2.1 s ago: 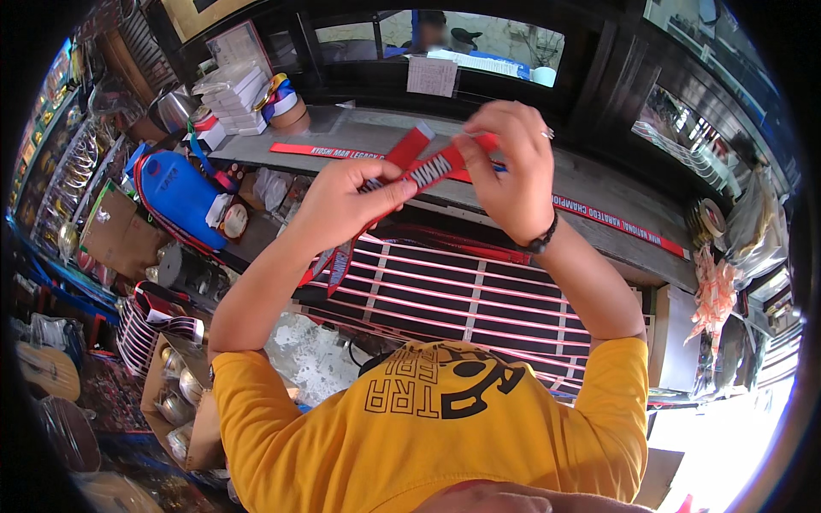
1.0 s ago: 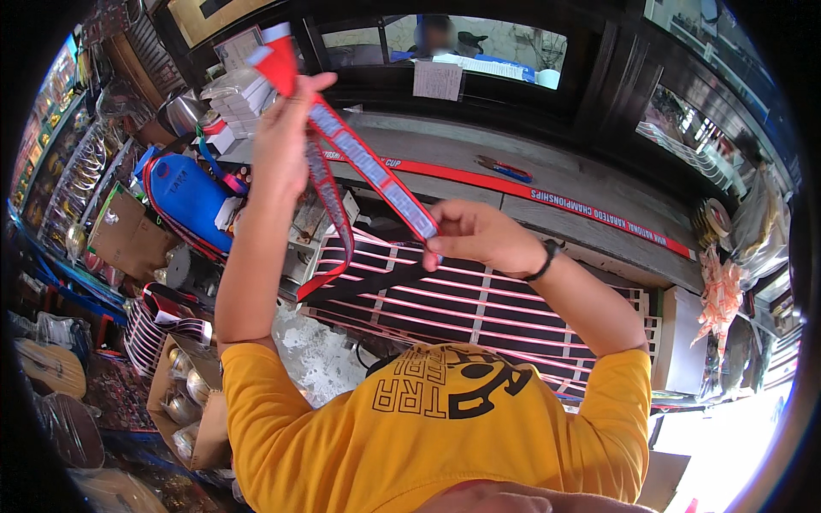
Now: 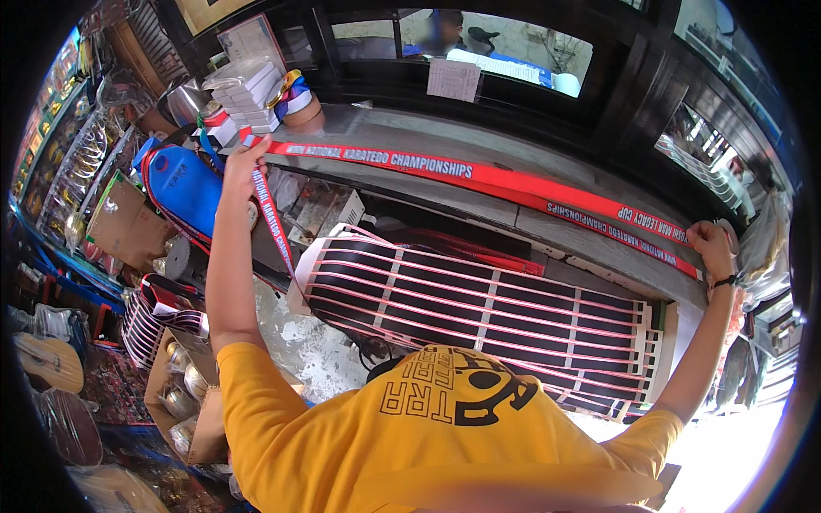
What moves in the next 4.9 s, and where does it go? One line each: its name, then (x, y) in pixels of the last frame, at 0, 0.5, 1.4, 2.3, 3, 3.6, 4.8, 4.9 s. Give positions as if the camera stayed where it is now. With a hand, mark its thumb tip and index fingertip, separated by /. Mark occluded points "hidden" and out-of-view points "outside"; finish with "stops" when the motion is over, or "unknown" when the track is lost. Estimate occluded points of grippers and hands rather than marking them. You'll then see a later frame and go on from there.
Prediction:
red printed lanyard strap: (500, 180) (495, 186) (500, 190) (502, 201) (524, 209) (515, 200) stops
red printed lanyard strap: (275, 231) (280, 232) (284, 235) (277, 238) (273, 233) (259, 236) (437, 249) (437, 248)
red printed lanyard strap: (276, 231) (281, 234) (285, 238) (278, 241) (274, 236) (261, 239) (454, 251) (454, 249)
left hand: (269, 136)/(262, 146) (281, 138)/(281, 140) (288, 143)/(285, 141) (278, 144)/(274, 142) (275, 144)/(272, 142) (234, 130)/(226, 117) (443, 173)/(458, 162) (434, 164)/(448, 151)
right hand: (689, 232)/(692, 238) (680, 236)/(682, 241) (673, 254)/(678, 257) (671, 258)/(674, 257) (688, 269)/(690, 262) (701, 215)/(702, 210) (493, 145)/(501, 113) (484, 158)/(491, 123)

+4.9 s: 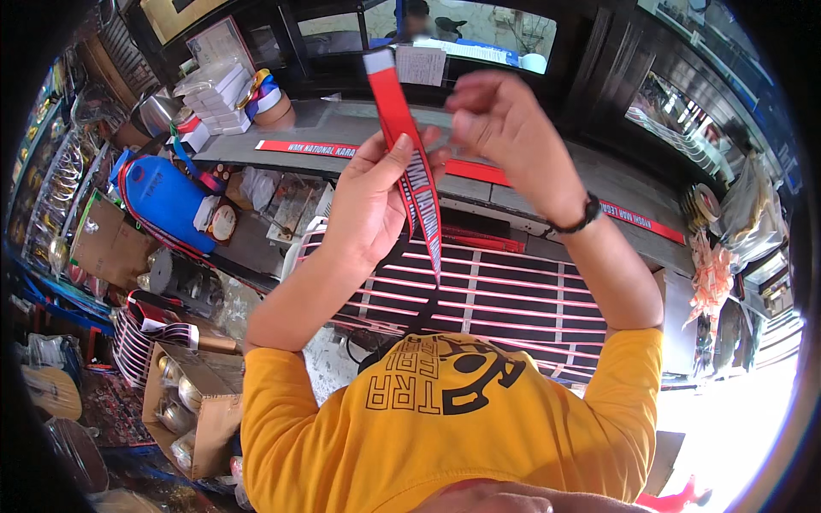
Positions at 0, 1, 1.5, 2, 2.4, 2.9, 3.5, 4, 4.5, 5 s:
red printed lanyard strap: (412, 218) (427, 140) (456, 175) (472, 195) (476, 201) (489, 212) (451, 203) (203, 263) (169, 271) (159, 228)
red printed lanyard strap: (428, 218) (446, 142) (477, 182) (489, 201) (498, 208) (517, 215) (477, 216) (362, 213) (448, 203) (447, 252)
left hand: (402, 135)/(416, 123) (453, 169)/(457, 138) (461, 245)/(473, 222) (468, 273)/(481, 250) (476, 264)/(485, 231) (490, 260)/(505, 238) (455, 253)/(478, 231) (190, 249)/(193, 195) (68, 236)/(52, 236) (132, 168)/(140, 149)
right hand: (450, 124)/(456, 92) (447, 100)/(442, 106) outside outside outside outside outside/(460, 2) (424, 9)/(426, 19) (478, 11)/(470, 12) (534, 53)/(530, 51)

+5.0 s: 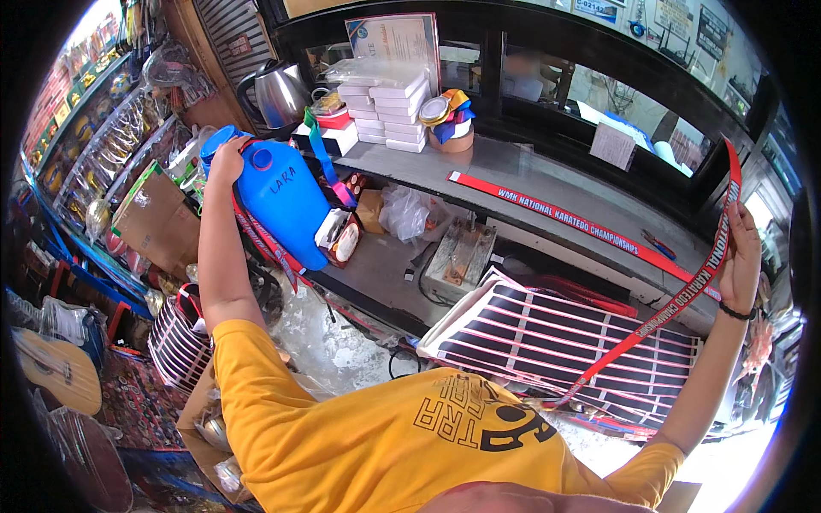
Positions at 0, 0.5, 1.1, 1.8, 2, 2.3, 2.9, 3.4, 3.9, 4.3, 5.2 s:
red printed lanyard strap: (257, 233) (258, 213) stops
red printed lanyard strap: (648, 330) (640, 275) (657, 293) (628, 282) (589, 291) (628, 240) (638, 237) (629, 247) (616, 245) (615, 245) (607, 246)
left hand: (235, 153)/(248, 134) (389, 90)/(400, 68) (519, 170)/(536, 150) (620, 324)/(625, 319) (538, 338)/(544, 330) (428, 250)/(427, 252) (446, 162)/(437, 148) (443, 169)/(434, 153) (423, 166)/(418, 154) (415, 164)/(411, 151) (527, 181)/(533, 157)
right hand: (735, 209)/(727, 200) (618, 211)/(611, 206) (631, 265)/(626, 253) (698, 192)/(696, 179) (762, 195)/(760, 183) (795, 236)/(792, 230) (765, 286)/(764, 278) (753, 299)/(753, 295) (748, 311)/(752, 311) (744, 307)/(750, 308) (736, 301)/(739, 283)

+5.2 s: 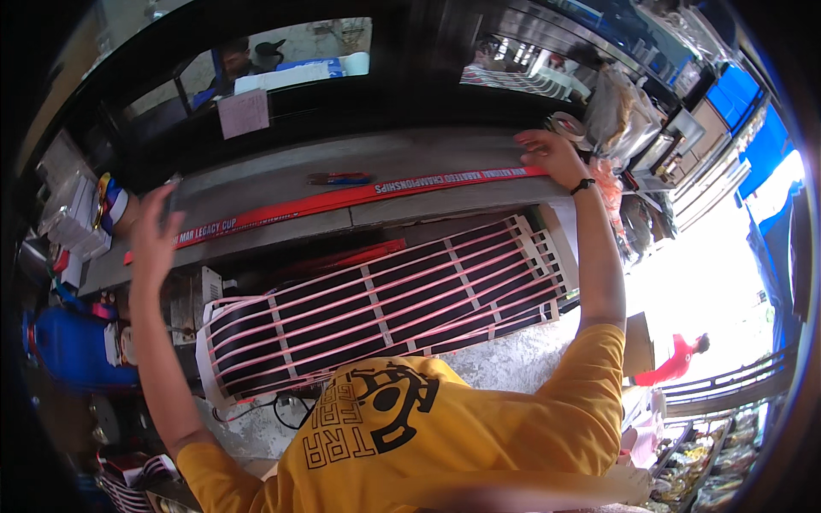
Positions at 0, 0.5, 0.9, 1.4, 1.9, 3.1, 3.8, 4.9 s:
red printed lanyard strap: (321, 201) (331, 198) (347, 192) (338, 193) (309, 201) stops
red and blue thread snips: (340, 178) (340, 178) (340, 178) (340, 178) (340, 178) (338, 178) (344, 224) (281, 336)
left hand: (171, 220)/(164, 194) (291, 215)/(299, 186) (330, 206)/(336, 174) (308, 212)/(315, 174) (218, 232)/(227, 213) (204, 234)/(201, 202) (208, 351)/(193, 346) (251, 356)/(235, 331)
right hand: (525, 163)/(519, 142) (453, 186)/(432, 168) (410, 193)/(389, 172) (402, 191)/(385, 176) (402, 191)/(387, 177) (357, 174)/(350, 160) (363, 239)/(357, 224) (287, 328)/(288, 332)

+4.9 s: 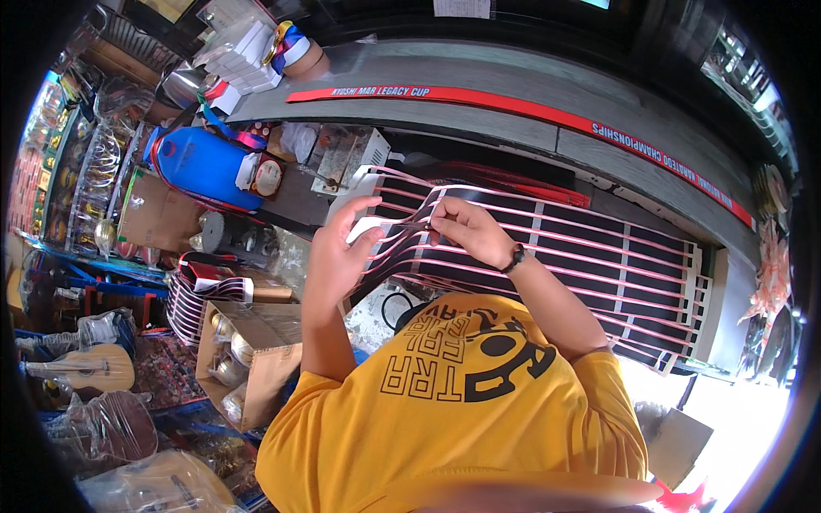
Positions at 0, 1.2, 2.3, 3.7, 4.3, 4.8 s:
left hand: (382, 231)/(379, 199) (390, 241)/(388, 207) (400, 243)/(394, 192) (428, 253)/(415, 189) (417, 252)/(392, 182) (421, 255)/(402, 182)
right hand: (435, 222)/(434, 227) (435, 232)/(422, 232) (441, 234)/(425, 230) (451, 235)/(455, 226) (453, 237)/(443, 238) (453, 235)/(444, 237)

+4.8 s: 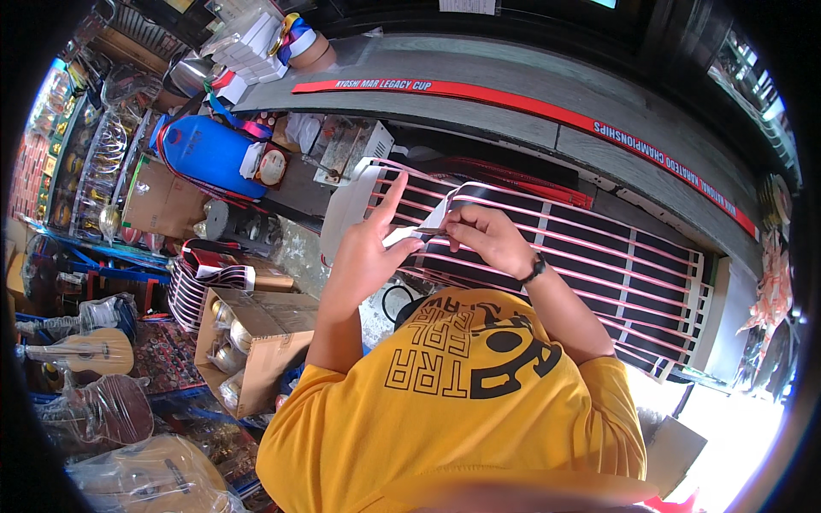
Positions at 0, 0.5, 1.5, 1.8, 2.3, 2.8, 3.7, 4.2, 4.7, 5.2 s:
red and blue thread snips: (434, 231) (465, 121) (449, 56) stops
black and pink striped lanyard sheet: (543, 249) (532, 245) (467, 233) (457, 226) (447, 222) (453, 226) (457, 225) (458, 230) stops
left hand: (417, 248)/(401, 174) (397, 232)/(374, 176) (349, 214)/(345, 174) (345, 204)/(345, 163) (344, 199)/(347, 161) (339, 193)/(345, 163) (350, 204)/(352, 172) (351, 207)/(360, 174) (349, 193)/(359, 158) (351, 212)/(346, 194)
right hand: (450, 229)/(442, 231) (461, 131)/(454, 110) (495, 72)/(502, 59) (514, 96)/(524, 84) (484, 100)/(496, 87) (347, 168)/(355, 159) (361, 218)/(360, 212) (359, 227)/(356, 221) (359, 225)/(358, 220) (368, 203)/(366, 195)

